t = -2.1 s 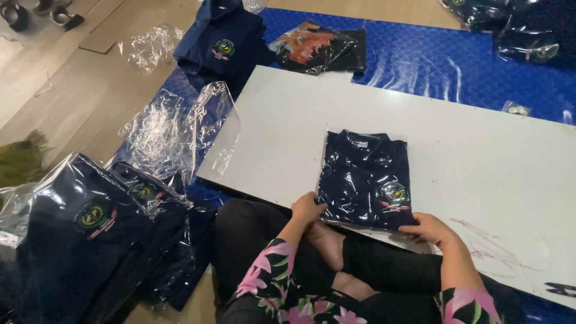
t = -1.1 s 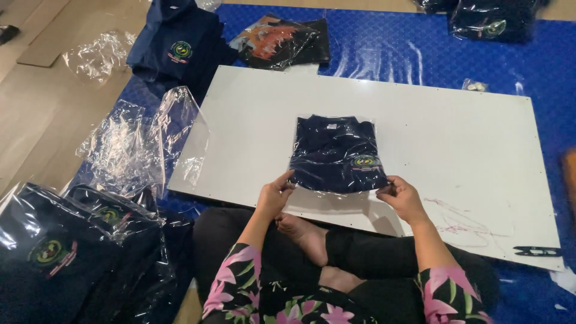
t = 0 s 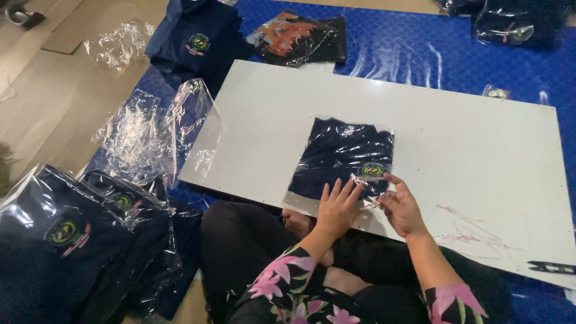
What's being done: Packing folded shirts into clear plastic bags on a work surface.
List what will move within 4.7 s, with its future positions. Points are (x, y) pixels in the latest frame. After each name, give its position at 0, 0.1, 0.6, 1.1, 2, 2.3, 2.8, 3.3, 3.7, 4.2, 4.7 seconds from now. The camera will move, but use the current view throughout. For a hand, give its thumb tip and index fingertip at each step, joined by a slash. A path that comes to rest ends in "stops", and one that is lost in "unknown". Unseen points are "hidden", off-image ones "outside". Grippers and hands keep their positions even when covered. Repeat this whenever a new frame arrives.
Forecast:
navy polo shirt in clear bag: (345, 162) (349, 166) (366, 140) (352, 156) (356, 142) stops
left hand: (359, 210)/(362, 186) (359, 192)/(368, 182) (307, 157)/(313, 152) (289, 180)/(281, 181) (323, 210)/(323, 206) (321, 209)/(323, 200) (321, 209)/(322, 203) (319, 209)/(322, 208) (310, 203)/(311, 203) (308, 199)/(307, 203) (309, 201)/(306, 202)
right hand: (383, 194)/(387, 174) (389, 191)/(393, 176) (387, 183)/(420, 166) (348, 218)/(345, 199) (365, 198)/(367, 201) (366, 198)/(369, 203) (362, 202)/(362, 199) (345, 208)/(345, 208) (326, 207)/(325, 207) (319, 203)/(321, 200) (322, 202)/(326, 203)

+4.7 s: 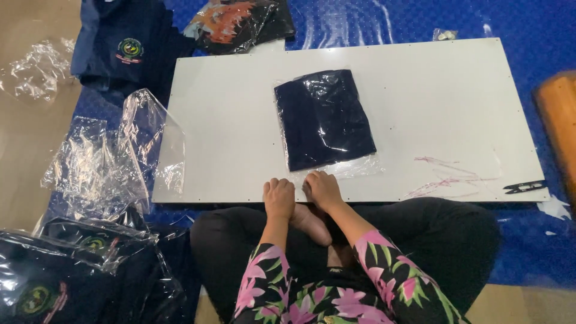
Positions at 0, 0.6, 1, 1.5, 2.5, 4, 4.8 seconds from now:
navy polo shirt in clear bag: (324, 121) (322, 122) (320, 120) (320, 123) (320, 129) stops
left hand: (292, 188)/(290, 190) (290, 167)/(278, 169) (288, 171)/(282, 171) (328, 201)/(325, 189) (320, 199)/(295, 176) (275, 175)/(277, 177) (274, 175)/(273, 172)
right hand: (305, 186)/(309, 186) (374, 151)/(382, 148) (362, 162)/(370, 160) (328, 190)/(329, 187) (340, 182)/(351, 171) (368, 164)/(364, 170) (369, 154)/(372, 165)

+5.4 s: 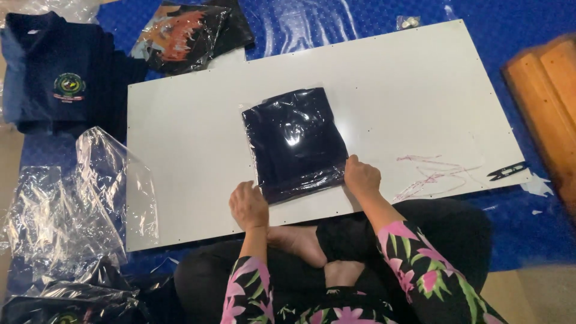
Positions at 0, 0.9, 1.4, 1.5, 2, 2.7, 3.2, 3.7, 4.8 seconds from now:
left hand: (259, 187)/(255, 184) (303, 208)/(292, 179) (297, 211)/(293, 179) (302, 211)/(292, 180) (308, 208)/(292, 180) (341, 212)/(328, 187) (312, 211)/(292, 187) (289, 210)/(263, 195) (333, 198)/(325, 178)
right hand: (351, 161)/(353, 171) (295, 199)/(295, 186) (290, 211)/(293, 180) (297, 210)/(303, 178) (325, 199)/(331, 171) (328, 196)/(323, 176) (328, 201)/(324, 175) (340, 181)/(344, 165) (340, 174)/(344, 172)

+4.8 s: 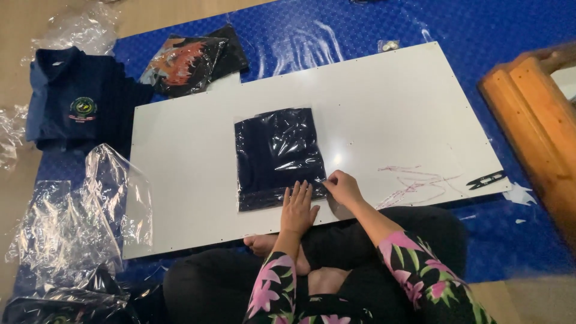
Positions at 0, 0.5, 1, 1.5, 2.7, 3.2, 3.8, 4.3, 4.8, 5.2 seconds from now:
navy polo shirt in clear bag: (279, 158) (280, 148) (263, 170) (272, 167) (277, 179) (283, 180) (329, 161) (437, 115) (413, 115) (413, 115)
left hand: (319, 206)/(311, 187) (293, 170)/(291, 160) (235, 206)/(235, 215) (253, 215)/(243, 215) (247, 222)/(234, 213) (254, 220)/(244, 210) (251, 220)/(236, 209) (252, 217)/(246, 209) (234, 211)/(228, 206) (179, 221)/(153, 226)
right hand: (324, 183)/(329, 181) (329, 174)/(322, 173) (320, 183)/(322, 182) (322, 188)/(330, 183) (322, 194)/(330, 180) (322, 188)/(330, 181) (380, 150)/(381, 146) (397, 152)/(406, 136) (404, 154)/(433, 144) (378, 156)/(398, 138)

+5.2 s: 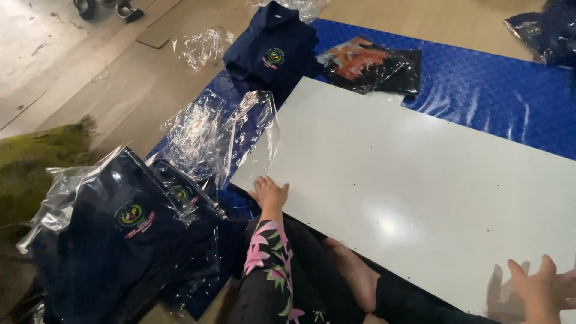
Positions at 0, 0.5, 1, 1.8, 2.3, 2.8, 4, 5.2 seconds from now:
empty clear plastic bag: (253, 137) (324, 168) (324, 167) (358, 169) (365, 167) (383, 177) (370, 183) (373, 185)
empty clear plastic bag: hidden (256, 152) (254, 156) (276, 149) (250, 156) (269, 155) stops
left hand: (288, 184)/(266, 174) (336, 201)/(333, 182) (299, 187)/(283, 177) (313, 198)/(297, 172) (276, 174)/(252, 176) (318, 177)/(310, 178) (316, 181)/(318, 181) (315, 177)/(316, 176)
right hand: (511, 260)/(550, 259) (484, 255)/(506, 247) (341, 232)/(345, 216) (353, 232)/(357, 234) (355, 233)/(361, 223) (348, 238)/(349, 224) (336, 194)/(337, 179) (334, 181)/(337, 180)

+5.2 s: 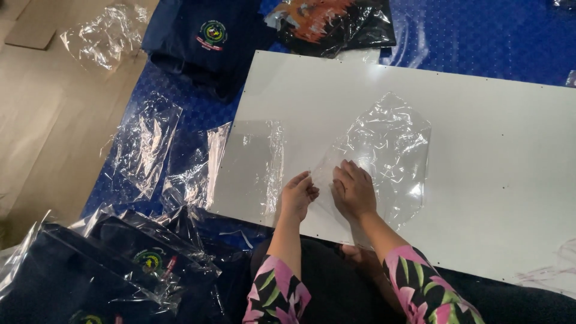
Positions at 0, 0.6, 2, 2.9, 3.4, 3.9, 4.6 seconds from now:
empty clear plastic bag: (375, 167) (374, 163) (364, 166) (362, 139) (290, 138) (260, 142) (273, 159)
left hand: (312, 180)/(311, 176) (305, 173)/(302, 173) (297, 173)/(296, 171) (308, 178)/(302, 172) (250, 184)/(249, 184) (254, 178)/(258, 179) (292, 203)/(286, 189)
right hand: (334, 178)/(335, 172) (331, 180)/(332, 173) (396, 175)/(417, 168) (404, 172)/(418, 157) (381, 193)/(391, 179) (375, 195)/(384, 181) (369, 199)/(378, 183)

